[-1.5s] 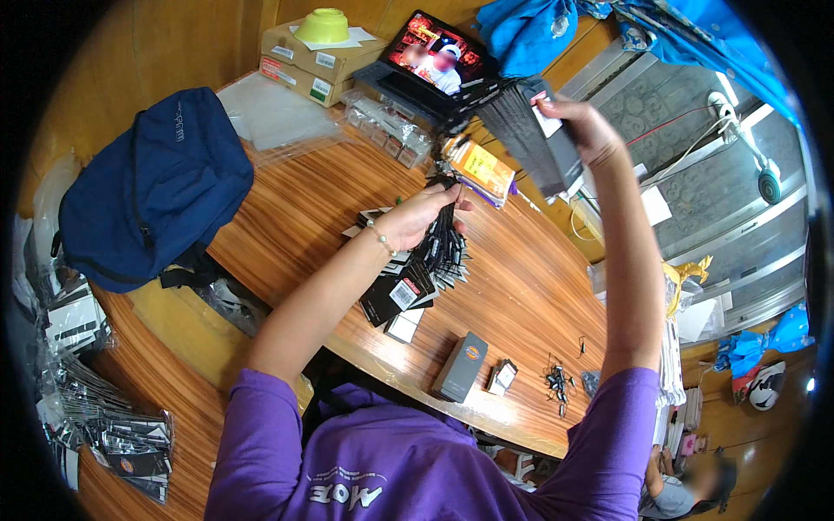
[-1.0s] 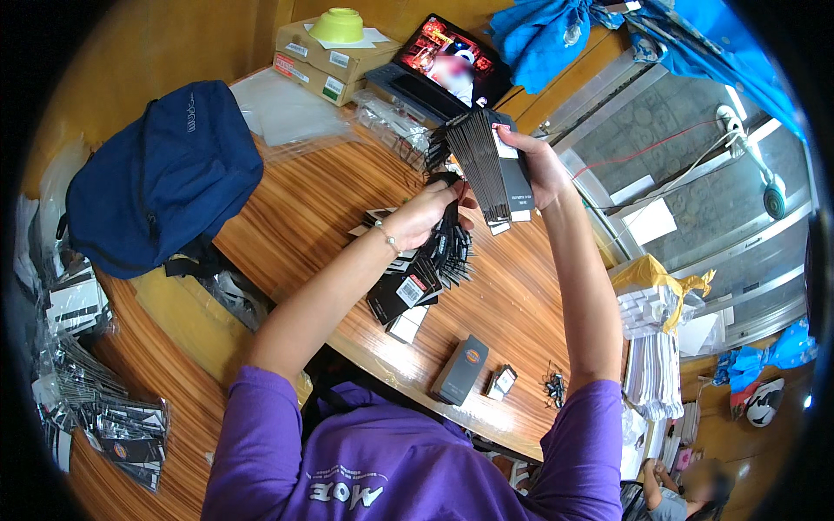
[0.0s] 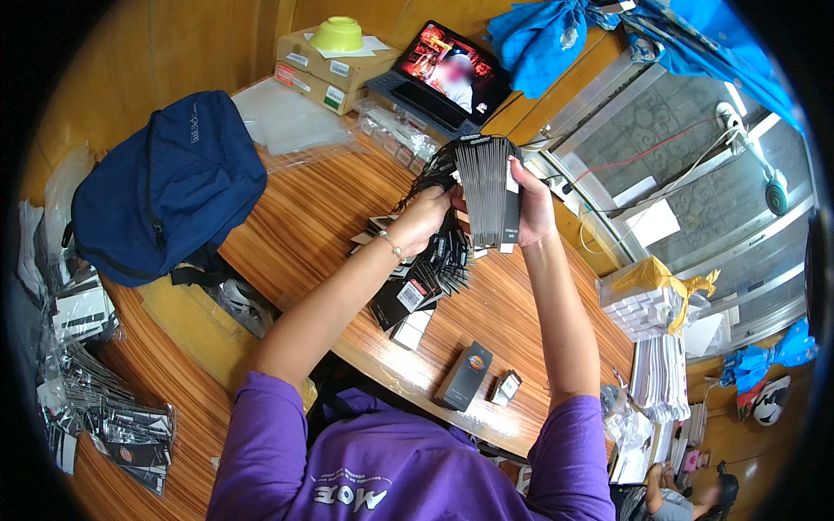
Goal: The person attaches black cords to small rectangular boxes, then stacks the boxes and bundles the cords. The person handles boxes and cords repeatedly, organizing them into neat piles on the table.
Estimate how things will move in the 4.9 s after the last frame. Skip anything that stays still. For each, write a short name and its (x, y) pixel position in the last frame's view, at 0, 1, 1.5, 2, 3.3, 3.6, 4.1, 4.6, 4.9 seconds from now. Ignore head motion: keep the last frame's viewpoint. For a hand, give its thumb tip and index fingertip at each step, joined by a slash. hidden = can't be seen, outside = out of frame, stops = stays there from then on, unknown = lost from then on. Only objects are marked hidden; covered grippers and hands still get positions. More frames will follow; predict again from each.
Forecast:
large bundle of black corded tags: (420, 271) (417, 272) (412, 272) (411, 272) (415, 264) (413, 262) (424, 266) (454, 253) (467, 222)
stack of black corded tags: (485, 193) (491, 159) (497, 158) (503, 137) (522, 199) (528, 245) (532, 282) (519, 285) (501, 264)
left hand: (456, 189)/(470, 197) (459, 189)/(458, 201) (447, 176)/(452, 193) (451, 178)/(454, 197) (418, 156)/(438, 181) (429, 160)/(433, 186) (458, 156)/(452, 193) (526, 129)/(498, 164) (576, 126)/(522, 150)
right hand: (511, 161)/(486, 159) (487, 119)/(476, 134) (479, 123)/(474, 134) (492, 98)/(484, 113) (513, 159)/(506, 169) (528, 214)/(519, 217) (553, 275)/(528, 259) (526, 300)/(513, 234) (485, 280)/(510, 215)

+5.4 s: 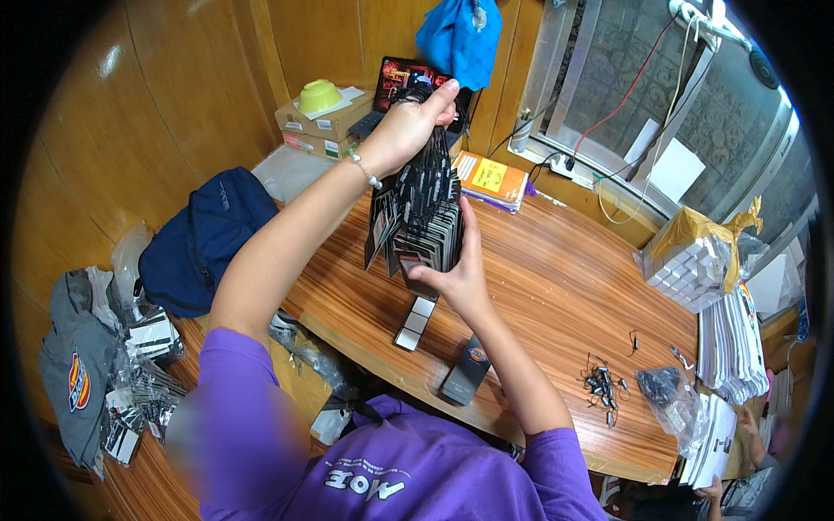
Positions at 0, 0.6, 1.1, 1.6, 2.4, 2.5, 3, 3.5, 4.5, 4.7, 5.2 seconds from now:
large bundle of black corded tags: (404, 208) (434, 230) (432, 230) (433, 236) (439, 249) (437, 243) (442, 243) (439, 245) (446, 251) stops
single black tag with cord: hidden hidden hidden hidden hidden hidden hidden hidden (486, 259) (491, 262) (504, 243)
left hand: (453, 83)/(429, 123) (484, 114)/(462, 147) (486, 118)/(467, 154) (500, 126)/(473, 159) (499, 137)/(477, 173) (502, 131)/(479, 162) (509, 133)/(486, 159) (507, 137)/(481, 165) (500, 147)/(474, 185) (504, 147)/(474, 185) (510, 179)/(501, 191)
right hand: (414, 262)/(467, 198) (449, 173)/(477, 156) (458, 170)/(481, 159) (465, 192)/(477, 191) (481, 193)/(487, 195) (482, 218)/(482, 214) (465, 234)/(475, 230) (485, 228)/(484, 226) (520, 158)/(507, 163) (525, 154)/(515, 156) (534, 135)/(526, 137)

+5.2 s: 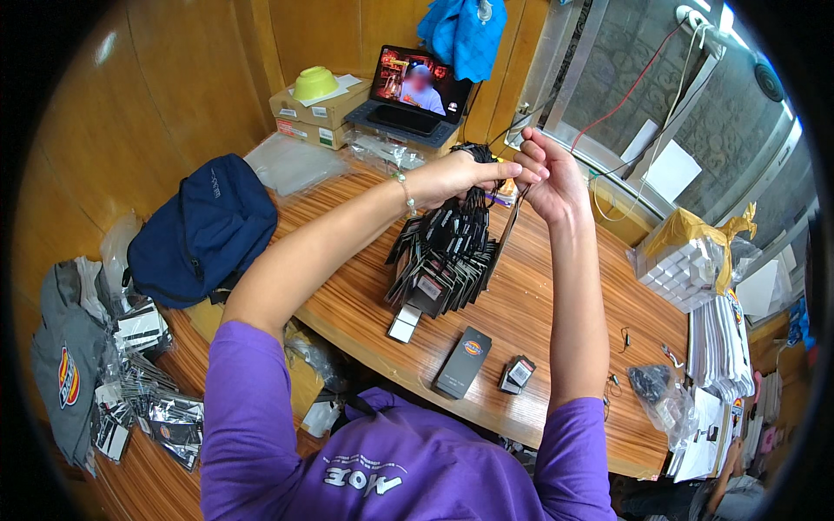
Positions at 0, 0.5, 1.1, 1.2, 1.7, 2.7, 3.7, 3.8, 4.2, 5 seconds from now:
large bundle of black corded tags: (443, 247) (437, 250) (436, 250) (437, 251) (441, 249) (434, 231) (432, 248) (429, 244) (427, 239) (435, 249)
single black tag with cord: (503, 237) (508, 231) (518, 218) (531, 213) (533, 218) (503, 233) (485, 169) (499, 193) (496, 184) (491, 168)
left hand: (512, 174)/(502, 185) (509, 191)/(509, 189) (511, 187)/(507, 188) (512, 188)/(506, 190) (507, 162)/(497, 187) (505, 140)/(467, 178) (458, 123)/(444, 157) (442, 109)/(438, 153) (433, 107)/(459, 144) (455, 125)/(446, 152)
right hand: (537, 131)/(529, 132) (546, 119)/(537, 123) (534, 118)/(527, 126) (539, 114)/(533, 121) (554, 116)/(549, 125) (491, 172)/(500, 159) (474, 121)/(479, 122) (478, 137)/(483, 134) (447, 157)/(457, 154) (460, 92)/(455, 88)

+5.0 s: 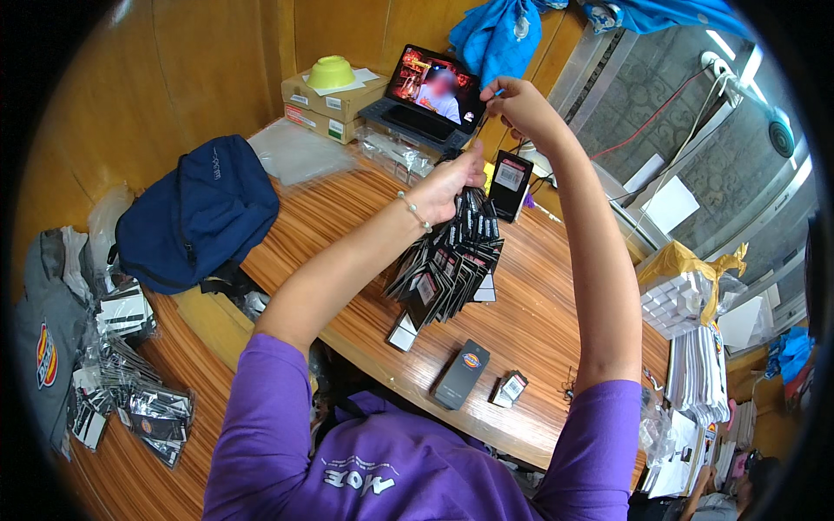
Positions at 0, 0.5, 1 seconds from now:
left hand: (481, 138)/(469, 164) (464, 122)/(492, 154) (471, 130)/(460, 157)
right hand: (489, 106)/(483, 100) (471, 154)/(470, 137) (497, 194)/(481, 150)

